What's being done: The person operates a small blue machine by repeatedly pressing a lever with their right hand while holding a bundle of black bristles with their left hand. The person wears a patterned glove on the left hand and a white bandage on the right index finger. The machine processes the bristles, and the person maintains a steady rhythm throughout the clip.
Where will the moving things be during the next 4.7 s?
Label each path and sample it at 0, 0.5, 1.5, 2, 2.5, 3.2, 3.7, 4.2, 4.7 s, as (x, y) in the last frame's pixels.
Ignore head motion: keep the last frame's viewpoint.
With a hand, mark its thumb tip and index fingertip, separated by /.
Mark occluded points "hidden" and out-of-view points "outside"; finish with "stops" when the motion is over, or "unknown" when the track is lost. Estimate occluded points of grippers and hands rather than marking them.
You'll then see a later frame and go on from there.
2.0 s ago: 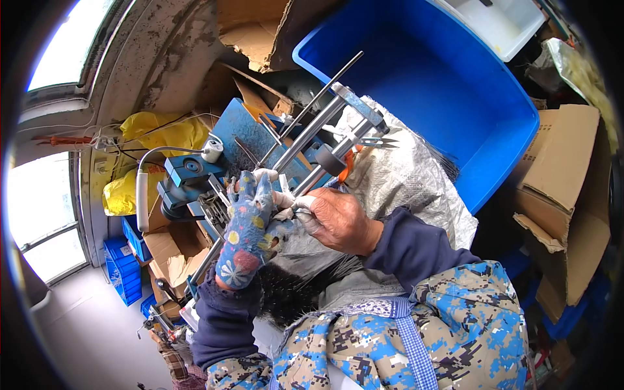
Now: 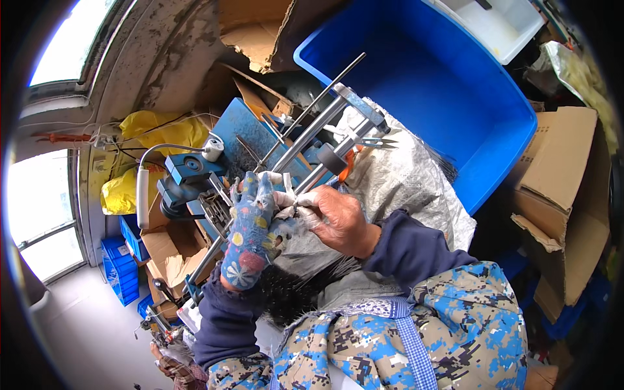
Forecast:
left hand: (285, 213)/(279, 182) (289, 212)/(285, 189) (284, 213)/(287, 204) (286, 216)/(291, 204) (286, 222)/(283, 208) (287, 211)/(288, 205) (276, 214)/(283, 216) (284, 216)/(282, 212) (282, 227)/(285, 214)
right hand: (303, 216)/(306, 206) (303, 213)/(302, 202) (308, 203)/(301, 201) (306, 203)/(299, 200) (309, 206)/(306, 210) (309, 205)/(300, 202) (319, 205)/(309, 197) (319, 209)/(316, 203) (307, 209)/(307, 216)

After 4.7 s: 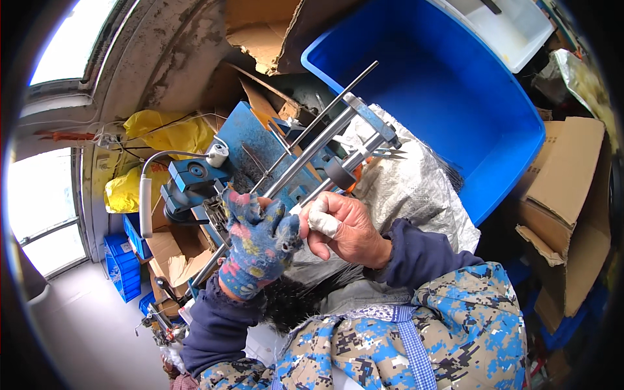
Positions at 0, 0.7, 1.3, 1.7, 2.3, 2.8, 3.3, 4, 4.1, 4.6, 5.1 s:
sliding metal carriage with dark cylindrical grip: hidden hidden hidden hidden (249, 255) (268, 235) stops
thin wire brush with black bristles: hidden hidden hidden hidden hidden hidden hidden (298, 296) (309, 285) (289, 237) (257, 139)
left hand: (286, 236)/(290, 224) (294, 237)/(282, 219) (280, 259)/(282, 235) (284, 247)/(284, 232) (229, 300)/(222, 300) (246, 300)/(240, 295) (271, 315)/(264, 310) (299, 312)/(279, 297) (303, 309)/(284, 295) (280, 311)/(269, 301) (268, 312)/(264, 310)
right hand: (313, 221)/(312, 228) (327, 231)/(320, 226) (320, 223)/(314, 218) (323, 218)/(317, 218) (304, 226)/(290, 219) (282, 225)/(269, 220) (312, 250)/(287, 249) (282, 324)/(269, 314) (278, 314)/(271, 306) (289, 248)/(268, 242) (241, 172)/(240, 168)

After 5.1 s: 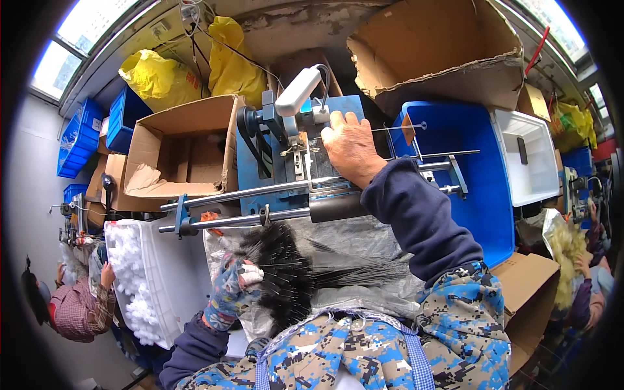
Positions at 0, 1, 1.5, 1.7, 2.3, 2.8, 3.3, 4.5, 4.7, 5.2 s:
sliding metal carriage with dark cylindrical grip: (343, 207) (343, 207) (349, 203) (348, 206) (348, 204) (348, 204) (348, 204) (346, 206) (347, 207) (316, 212)
thin wire brush with black bristles: hidden hidden (282, 280) (294, 271) (335, 239) (367, 131) (366, 132) (355, 128) (356, 127) (330, 130)
left hand: (254, 282)/(260, 277) (288, 297)/(290, 284) (263, 292)/(267, 283) (273, 298)/(277, 286) (315, 297)/(321, 281) (291, 274)/(293, 262) (295, 274)/(296, 263) (277, 275)/(280, 264) (281, 276)/(283, 264) (268, 274)/(272, 266)
right hand: (333, 142)/(333, 139) (308, 262)/(295, 233) (326, 212)/(323, 201) (330, 225)/(322, 205) (342, 233)/(328, 228) (331, 136)/(328, 131) (329, 140)/(326, 136) (341, 171)/(349, 142) (339, 168)/(350, 136) (308, 167)/(319, 136)

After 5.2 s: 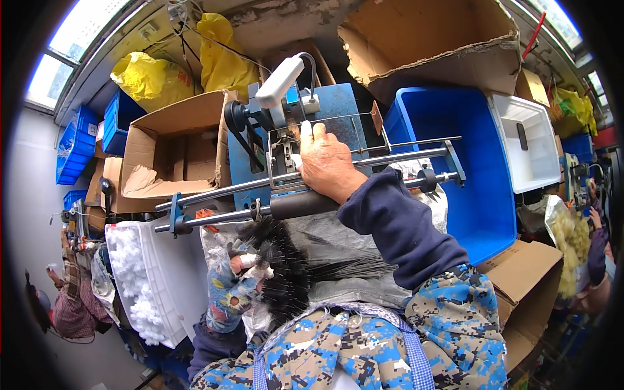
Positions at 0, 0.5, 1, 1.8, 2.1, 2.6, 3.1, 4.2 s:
sliding metal carriage with dark cylindrical grip: (308, 205) (339, 197) (334, 198) (334, 198) (334, 198) (338, 199) (308, 203) (338, 197)
thin wire brush with black bristles: (320, 120) (347, 115) hidden hidden hidden hidden hidden hidden
thin wire brush with black bristles: hidden hidden (314, 241) (355, 117) (355, 117) (345, 116) (320, 119) hidden
left hand: (261, 269)/(265, 261) (207, 251)/(212, 242) (231, 269)/(227, 251) (233, 253)/(231, 230) (247, 254)/(245, 239) (255, 274)/(249, 261) (255, 267)/(249, 258) (294, 274)/(287, 257)
right hand: (299, 158)/(309, 127) (344, 137)/(342, 116) (334, 254)/(320, 229) (320, 131)/(320, 126) (318, 129)/(317, 125) (328, 146)/(335, 118) (295, 157)/(308, 124) (300, 272)/(292, 250)

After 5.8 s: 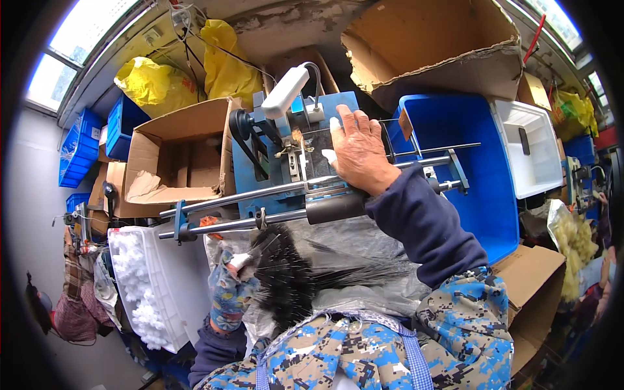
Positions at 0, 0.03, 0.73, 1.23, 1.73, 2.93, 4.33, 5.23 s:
sliding metal carriage with dark cylindrical grip: (342, 208) (340, 207) (298, 212) (346, 203) (341, 206) (341, 206) (344, 204) (337, 208)
thin wire brush with black bristles: (350, 124) (347, 125) (314, 128) hidden hidden hidden hidden hidden
thin wire brush with black bristles: hidden hidden hidden hidden (321, 256) (357, 122) hidden hidden
thin wire brush with black bristles: hidden hidden hidden hidden hidden hidden (291, 288) (363, 125)
left hand: (254, 269)/(251, 252) (252, 270)/(248, 251) (258, 269)/(259, 252) (257, 259)/(254, 248) (297, 288)/(298, 264) (213, 266)/(194, 241) (227, 249)/(223, 227) (263, 275)/(257, 257)
right hand: (328, 147)/(333, 123) (330, 156)/(335, 128) (291, 168)/(301, 136) (360, 132)/(357, 127) (331, 239)/(315, 240) (319, 138)/(320, 132) (355, 132)/(354, 126) (323, 134)/(322, 132)

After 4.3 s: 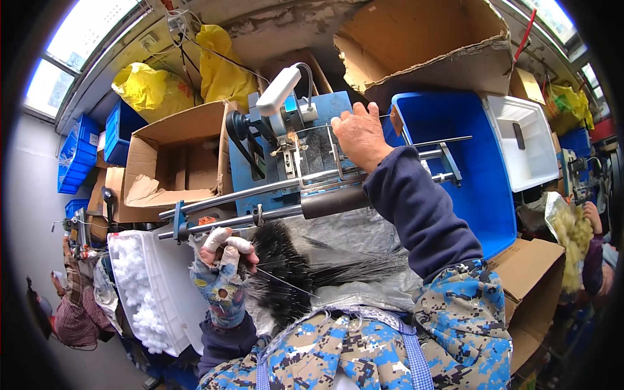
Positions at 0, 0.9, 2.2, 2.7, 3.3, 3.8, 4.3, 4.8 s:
sliding metal carriage with dark cylindrical grip: (337, 202) (331, 206) (331, 206) (331, 206) (332, 205) (311, 209) (334, 202) (334, 202)
thin wire brush with black bristles: (288, 284) (353, 124) (350, 127) (345, 124) (338, 124) (322, 128) hidden hidden
thin wire brush with black bristles: hidden hidden hidden (270, 283) (283, 283) (276, 284) (258, 280) (269, 265)
left hand: (224, 248)/(220, 226) (260, 276)/(254, 258) (214, 280)/(171, 257) (223, 264)/(193, 235) (234, 258)/(208, 228) (224, 261)/(199, 234) (192, 264)/(169, 242) (235, 261)/(227, 243)
right hand: (346, 132)/(344, 126) (314, 135)/(313, 133) (311, 139)/(309, 137) (307, 138)/(306, 136) (317, 162)/(328, 132) (301, 167)/(311, 140) (365, 151)/(363, 153) (316, 211)/(309, 199)

